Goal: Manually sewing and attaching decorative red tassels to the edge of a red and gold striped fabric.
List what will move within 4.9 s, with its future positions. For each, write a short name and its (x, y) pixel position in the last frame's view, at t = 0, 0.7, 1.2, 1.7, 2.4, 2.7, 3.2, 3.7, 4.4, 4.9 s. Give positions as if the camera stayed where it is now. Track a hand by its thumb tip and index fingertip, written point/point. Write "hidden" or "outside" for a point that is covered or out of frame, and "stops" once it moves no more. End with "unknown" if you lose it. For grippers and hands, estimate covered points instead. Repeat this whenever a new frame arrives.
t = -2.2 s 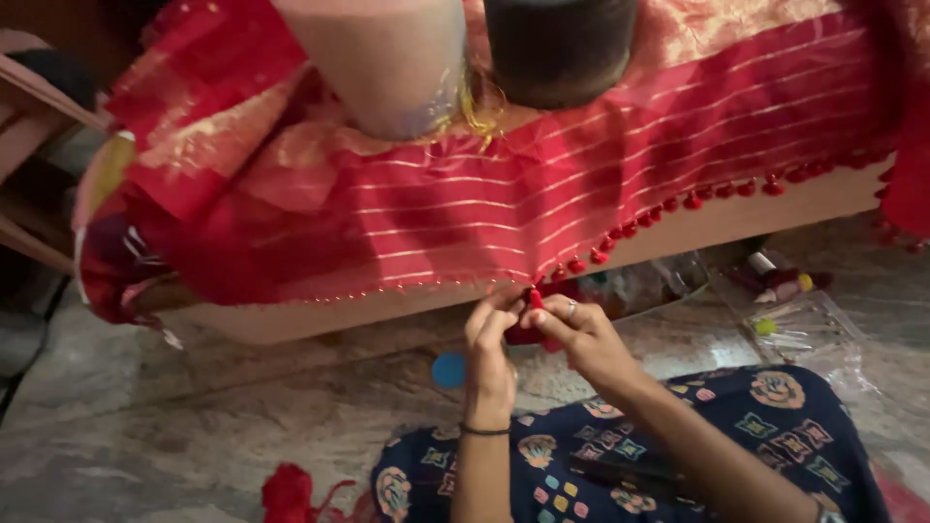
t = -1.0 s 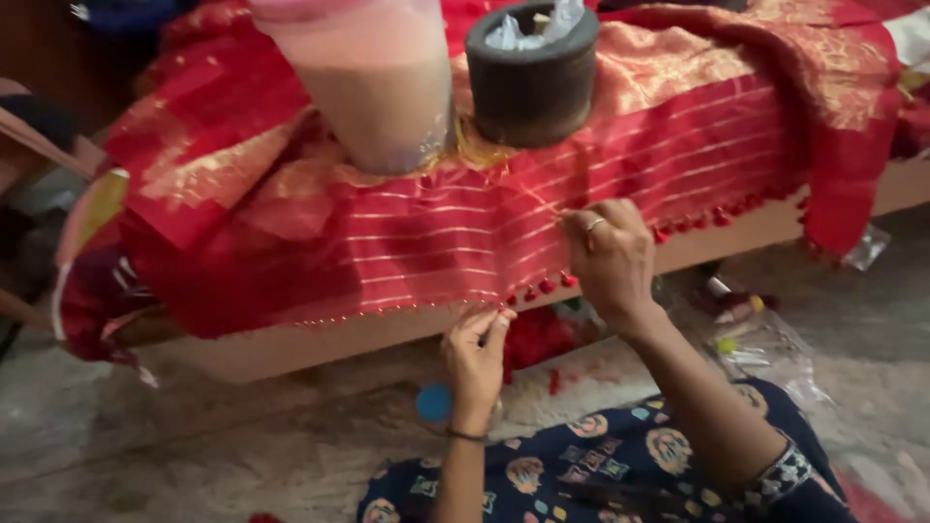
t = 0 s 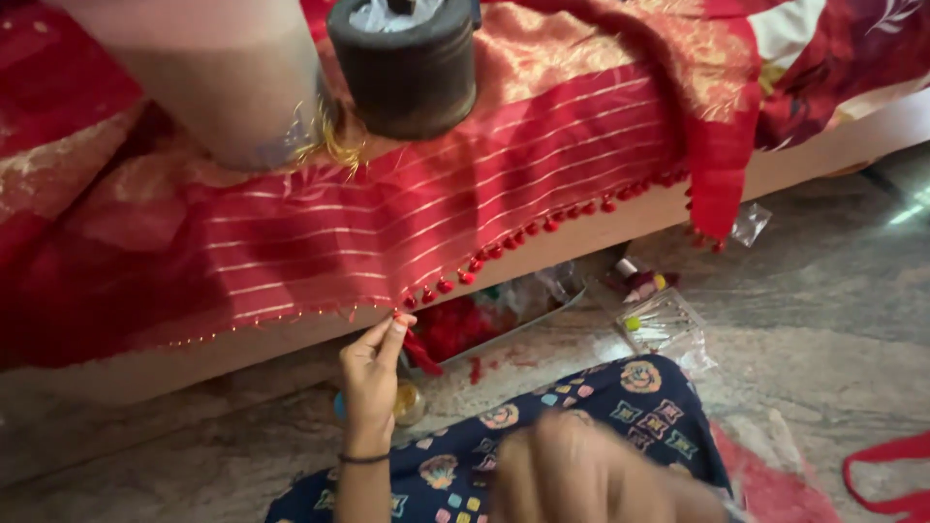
short bundle of red tassel thread: (417, 349) (427, 350) (412, 349) (404, 357) (401, 369) (401, 350) (403, 342) (403, 359) (389, 354) (394, 352)
thin gold thread strand: hidden hidden hidden hidden (397, 323) (377, 322) (388, 320) (395, 334) (368, 329) (385, 330)
left hand: (400, 323)/(411, 318) (411, 321)/(423, 318) (403, 332)/(410, 329) (395, 331)/(403, 329) (396, 333)/(405, 330) (397, 344)/(398, 341) (392, 336)/(396, 333) (395, 340)/(405, 337) (382, 340)/(379, 333) (382, 341)/(389, 337)
right hand: outside (594, 502)/(575, 505) (568, 453)/(545, 462) (498, 437)/(504, 440) (399, 332)/(400, 324) (366, 312)/(352, 309) (396, 314)/(384, 305) (403, 342)/(397, 328) (366, 343)/(355, 335) (420, 337)/(402, 324)

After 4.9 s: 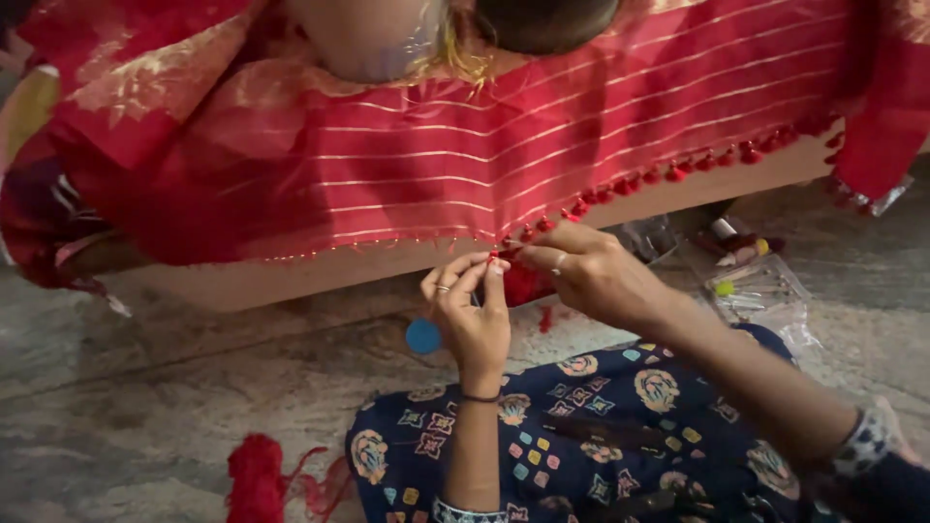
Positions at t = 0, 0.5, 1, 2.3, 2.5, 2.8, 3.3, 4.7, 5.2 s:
short bundle of red tassel thread: (506, 279) (513, 274) (517, 278) (520, 287) (499, 285) (511, 290) (511, 279) (506, 276) (525, 278)
thin gold thread strand: (501, 254) (490, 243) (509, 261) (495, 255) (493, 255) (505, 258) hidden (481, 257) (516, 242)
left hand: (495, 266)/(501, 263) (503, 266)/(500, 258) (508, 265)/(506, 263) (506, 270)/(503, 248) (483, 253)/(480, 248) (497, 261)/(500, 258) (500, 251)/(493, 250) (484, 240)/(482, 250) (515, 246)/(510, 240)
right hand: (543, 264)/(525, 249) (500, 256)/(481, 248) (552, 271)/(529, 258) (511, 250)/(506, 251) (515, 254)/(512, 258) (519, 266)/(514, 262) (509, 253)/(502, 242) (529, 250)/(522, 249) (533, 230)/(533, 233)

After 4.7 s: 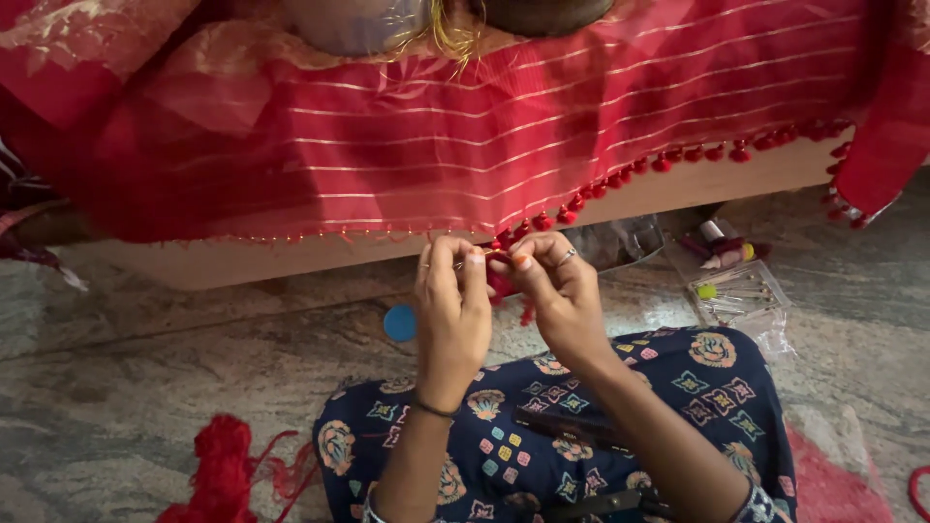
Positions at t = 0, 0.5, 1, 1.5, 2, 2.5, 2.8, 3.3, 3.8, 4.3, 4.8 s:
large black-handled scissors: (625, 501) (625, 501) (625, 501) (625, 501) (625, 501) (625, 501) (625, 501) (674, 514) (651, 395) (614, 358) (606, 351)
short bundle of red tassel thread: (498, 282) (518, 286) (509, 275) (525, 289) (519, 271) (515, 274) (478, 257) (488, 275) (479, 279) (483, 307) (471, 285)
thin gold thread strand: (474, 260) (511, 248) (497, 250) (484, 251) (486, 242) (487, 232) (482, 236) (474, 242) (467, 248) stops
left hand: (478, 244)/(475, 253) (509, 253)/(505, 246) (492, 243)/(486, 236) (500, 244)/(497, 243) (490, 245)/(513, 253) (474, 236)/(498, 266) (478, 260)/(465, 233) (463, 245)/(457, 259) (457, 257)/(465, 258) (457, 258)/(462, 264) (455, 257)/(457, 263)
right hand: (525, 256)/(518, 254) (529, 235)/(529, 239) (505, 239)/(498, 224) (516, 252)/(509, 247) (540, 222)/(538, 222) (525, 230)/(525, 232) (622, 456)/(631, 461) outside/(721, 497) (678, 438)/(683, 459) (638, 392)/(667, 420) (633, 384)/(676, 415)

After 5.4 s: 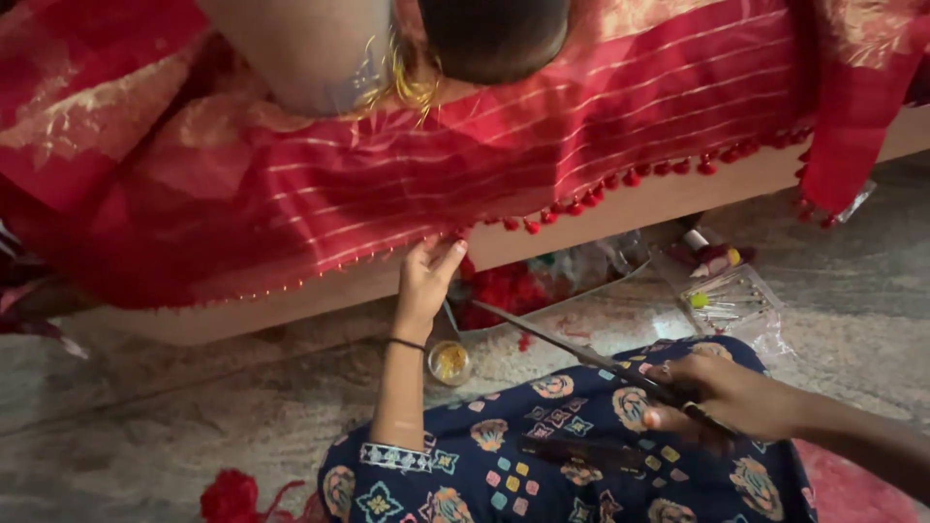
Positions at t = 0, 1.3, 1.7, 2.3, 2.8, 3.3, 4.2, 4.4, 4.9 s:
large black-handled scissors: (603, 363) (603, 310) (612, 319) (710, 518) hidden hidden hidden hidden hidden
short bundle of red tassel thread: (465, 264) (472, 307) (477, 311) (479, 322) (539, 331) (599, 364) (578, 383) (549, 345) (463, 298)
left hand: (458, 244)/(456, 232) (469, 290)/(486, 293) (472, 288)/(486, 288) (465, 296)/(478, 293) (495, 293)/(506, 289) (457, 249)/(441, 246) (448, 253)/(442, 243) (447, 262)/(445, 260) (435, 282)/(435, 286)
right hand: (642, 414)/(672, 426) (630, 344)/(675, 304) (636, 350)/(669, 307) outside (576, 374)/(583, 373) (655, 415)/(643, 409) (580, 375)/(573, 370) (542, 327)/(529, 313) (460, 281)/(453, 272)

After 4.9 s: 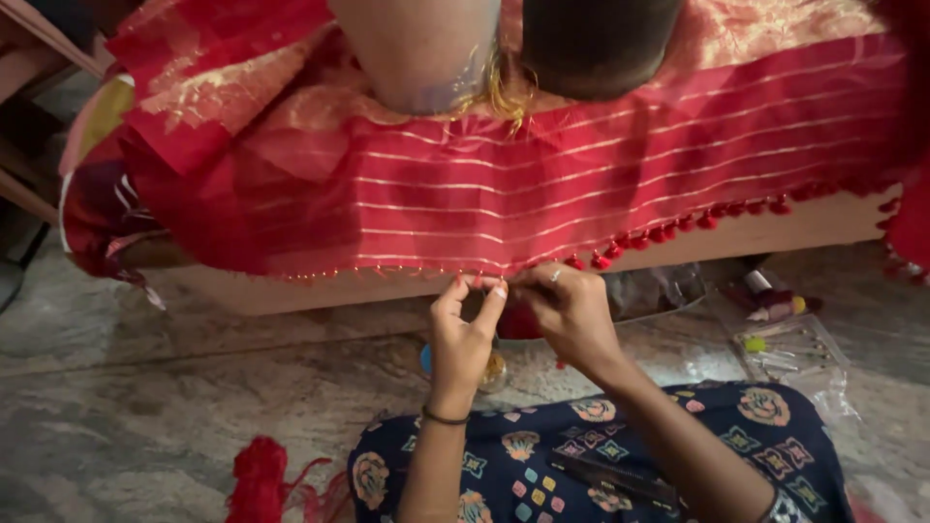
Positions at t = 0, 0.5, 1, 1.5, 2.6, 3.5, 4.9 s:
short bundle of red tassel thread: (523, 307) (516, 314) (511, 315) (514, 315) (519, 318) (512, 334) (511, 214)
left hand: (499, 287)/(499, 291) (503, 290)/(500, 296) (499, 292)/(500, 295) (498, 294)/(503, 293) (503, 296)/(497, 273) (513, 276)/(528, 273) (500, 277)/(520, 279)
right hand: (522, 290)/(518, 280) (519, 286)/(515, 279) (513, 287)/(510, 280) (513, 286)/(510, 279) (519, 288)/(515, 281) (519, 274)/(516, 261) (541, 76)/(547, 78)

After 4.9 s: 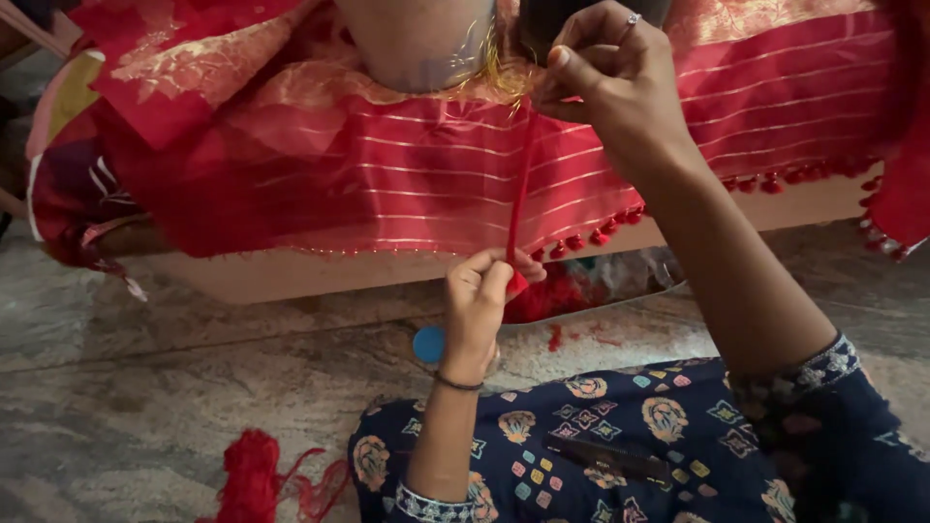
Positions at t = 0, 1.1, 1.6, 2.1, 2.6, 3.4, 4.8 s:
short bundle of red tassel thread: (520, 196) (510, 293) (512, 287) (520, 279) (524, 297) (539, 293) (520, 287)
left hand: (506, 261)/(527, 263) (505, 292)/(486, 300) (505, 262)/(512, 270) (509, 269)/(502, 266) (510, 251)/(536, 256) (499, 258)/(501, 255) (509, 248)/(525, 245)
right hand: (556, 50)/(562, 52) (512, 276)/(497, 279) (517, 284)/(507, 293) (523, 279)/(506, 280) (536, 275)/(515, 283) (592, 362)/(579, 351) (542, 316)/(532, 280)

